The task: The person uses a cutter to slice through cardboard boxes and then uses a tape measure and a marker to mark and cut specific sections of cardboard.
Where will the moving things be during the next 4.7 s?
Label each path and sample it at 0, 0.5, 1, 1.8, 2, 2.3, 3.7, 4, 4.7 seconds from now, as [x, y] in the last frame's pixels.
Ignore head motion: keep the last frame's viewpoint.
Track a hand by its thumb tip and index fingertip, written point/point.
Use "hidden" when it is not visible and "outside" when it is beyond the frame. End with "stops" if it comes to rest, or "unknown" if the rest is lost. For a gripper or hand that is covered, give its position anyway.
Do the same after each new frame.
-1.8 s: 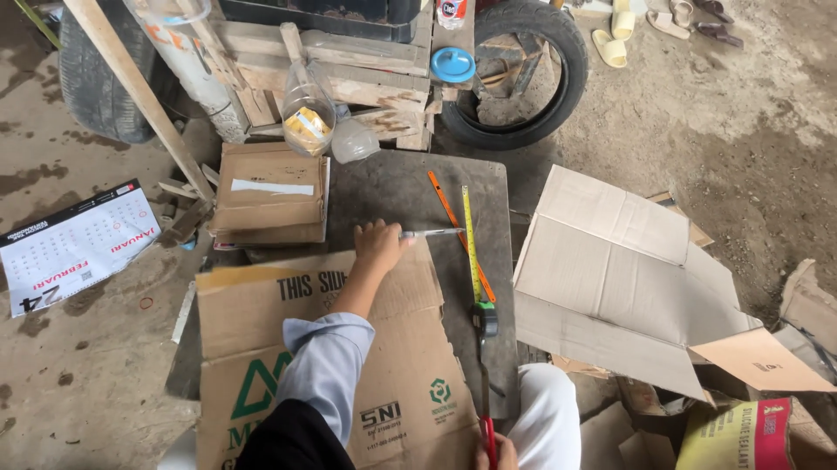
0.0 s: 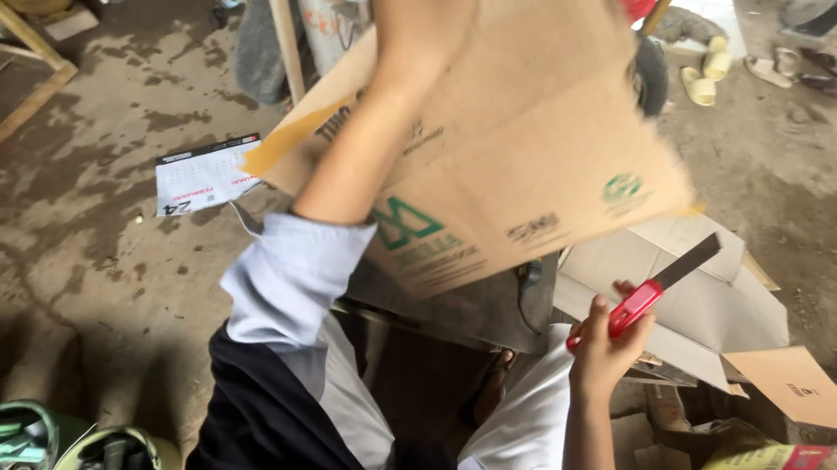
brown MULIA printed cardboard sheet: [477, 150] [409, 112] [405, 242] [361, 245] [376, 252] [372, 258] [364, 236] stops
red utility cutter: [641, 300] [718, 217] [573, 242] [525, 313] [510, 305] [497, 282] [386, 316] hidden hidden
left hand: [523, 9]/outside [634, 193]/[631, 197] [515, 323]/[519, 327] [418, 154]/[429, 156] [421, 173]/[424, 177] [418, 180]/[418, 174] [367, 328]/[371, 335] stops
right hand: [608, 301]/[630, 292] [650, 230]/[675, 212] [543, 242]/[546, 252] [520, 333]/[528, 310] [502, 330]/[519, 301] [497, 317]/[503, 285] [415, 327]/[392, 316] [396, 325]/[377, 319] [404, 335]/[384, 321]

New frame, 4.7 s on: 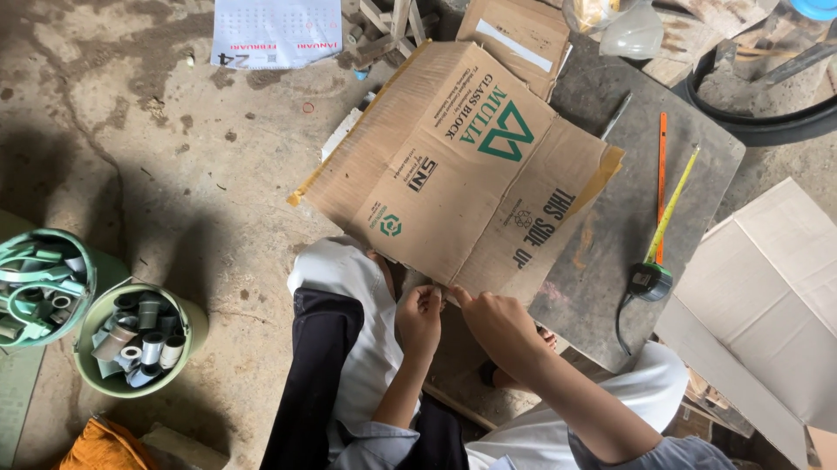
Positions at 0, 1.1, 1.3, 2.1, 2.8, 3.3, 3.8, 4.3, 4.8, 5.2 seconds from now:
left hand: [434, 291]/[437, 294] [434, 291]/[436, 294] [440, 284]/[439, 291] [440, 281]/[441, 290] [445, 284]/[444, 290] [442, 286]/[443, 286] [441, 288]/[440, 286] [443, 285]/[440, 286] [446, 278]/[440, 286] [447, 279]/[441, 286]
right hand: [484, 320]/[464, 295] [506, 362]/[486, 309] [502, 355]/[483, 310] [536, 335]/[501, 308] [540, 336]/[500, 304] [543, 334]/[497, 300] [547, 340]/[500, 306] [515, 338]/[488, 304] [505, 342]/[489, 309] [538, 345]/[513, 321]

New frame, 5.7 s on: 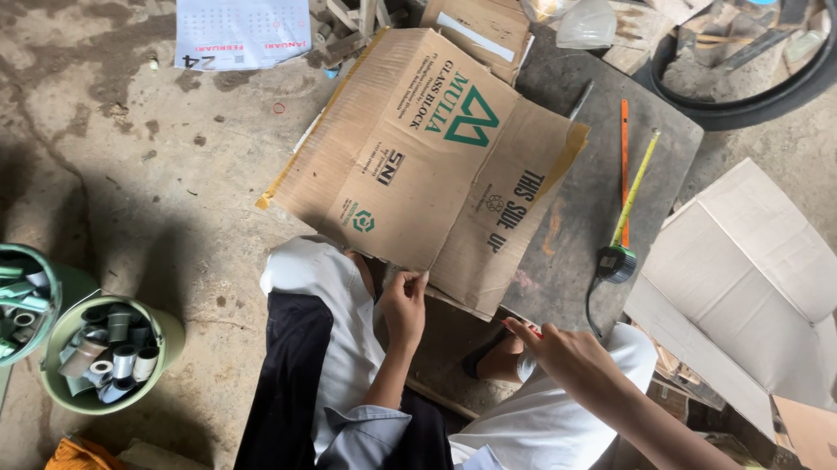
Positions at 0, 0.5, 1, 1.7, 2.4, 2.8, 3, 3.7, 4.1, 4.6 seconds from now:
brown MULIA printed cardboard sheet: [422, 166] [426, 168] [419, 159] [431, 161] [431, 161] [431, 161] [431, 161] [423, 172] [448, 174] [446, 178]
red utility cutter: [530, 329] [502, 312] [559, 344] [561, 285] [561, 285] [561, 285] [561, 285] [561, 285] [561, 285] [562, 273]
thin cardboard strip: [456, 304] [460, 306] [428, 285] [526, 353] hidden hidden hidden hidden hidden hidden
left hand: [426, 276]/[421, 281] [448, 282]/[438, 298] [419, 270]/[409, 281] [506, 332]/[510, 331] outside [577, 366]/[576, 317] [541, 391]/[549, 333] [359, 251]/[353, 246] [408, 266]/[389, 265] [421, 270]/[425, 271]
right hand: [568, 351]/[513, 317] [524, 328]/[486, 306] [590, 366]/[555, 341] [556, 348]/[558, 325] outside [590, 409]/[584, 355] [593, 375]/[547, 320] [507, 310]/[491, 311] [543, 304]/[519, 302] [574, 297]/[592, 303]

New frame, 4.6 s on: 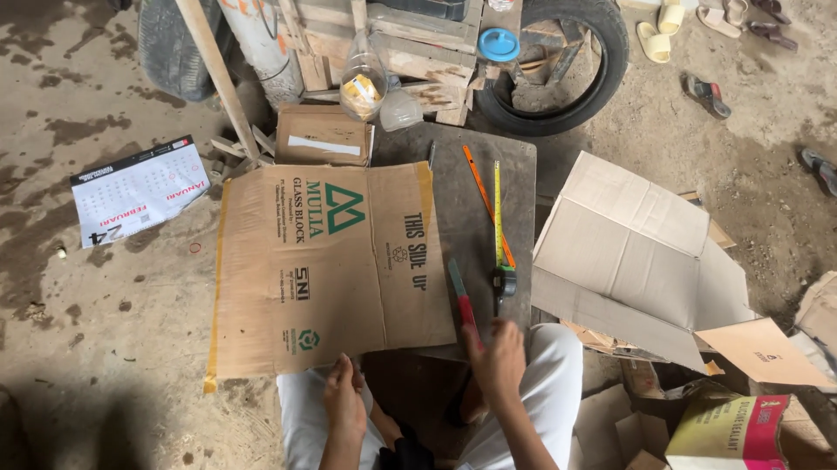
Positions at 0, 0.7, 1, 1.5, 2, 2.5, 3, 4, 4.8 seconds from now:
brown MULIA printed cardboard sheet: [333, 268] [329, 271] [326, 273] stops
red utility cutter: [464, 307] [422, 324] [414, 342] [448, 303] [409, 320] [421, 314] [469, 310] [410, 295] [477, 269]
left hand: [342, 355]/[348, 353] [333, 352]/[333, 349] [342, 352]/[324, 346] [336, 358]/[313, 350] stops
right hand: [472, 327]/[492, 325] [431, 347]/[447, 324] [438, 356]/[425, 335] [454, 335]/[452, 322] [432, 332]/[432, 325] [450, 334]/[445, 324] [471, 340]/[474, 336] [435, 310]/[428, 288] [471, 298]/[477, 278]

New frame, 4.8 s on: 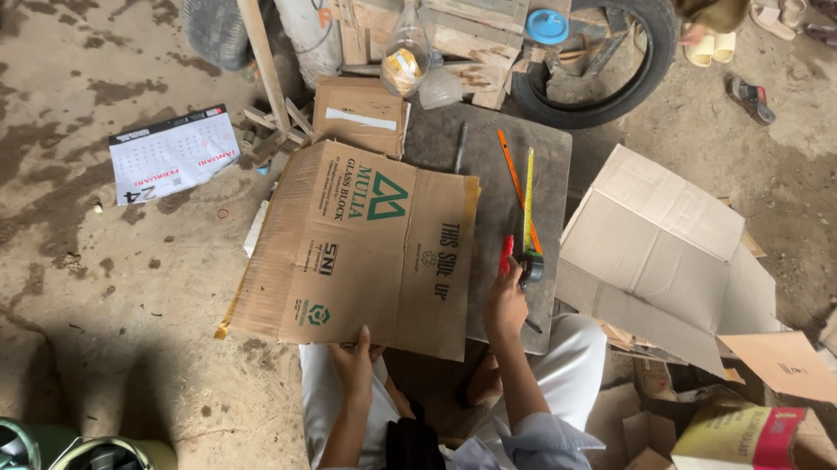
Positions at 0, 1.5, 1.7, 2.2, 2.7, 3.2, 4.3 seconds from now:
brown MULIA printed cardboard sheet: [354, 251] [382, 262] stops
red utility cutter: [506, 255] [510, 274] stops
green and black tape measure: [531, 266] [455, 271] [452, 271] [445, 283] [446, 289] [441, 294] [441, 301]
left hand: [365, 330]/[339, 319] [440, 349]/[442, 317] [428, 266]/[424, 268] [445, 204]/[442, 179] [447, 231]/[434, 179] [447, 243]/[434, 183] [448, 246]/[435, 185]
right hand: [499, 281]/[506, 263] [440, 278]/[463, 262] [437, 280]/[461, 263] [436, 295]/[456, 274] [434, 294]/[454, 291] [426, 301]/[452, 294] [453, 157]/[473, 145]

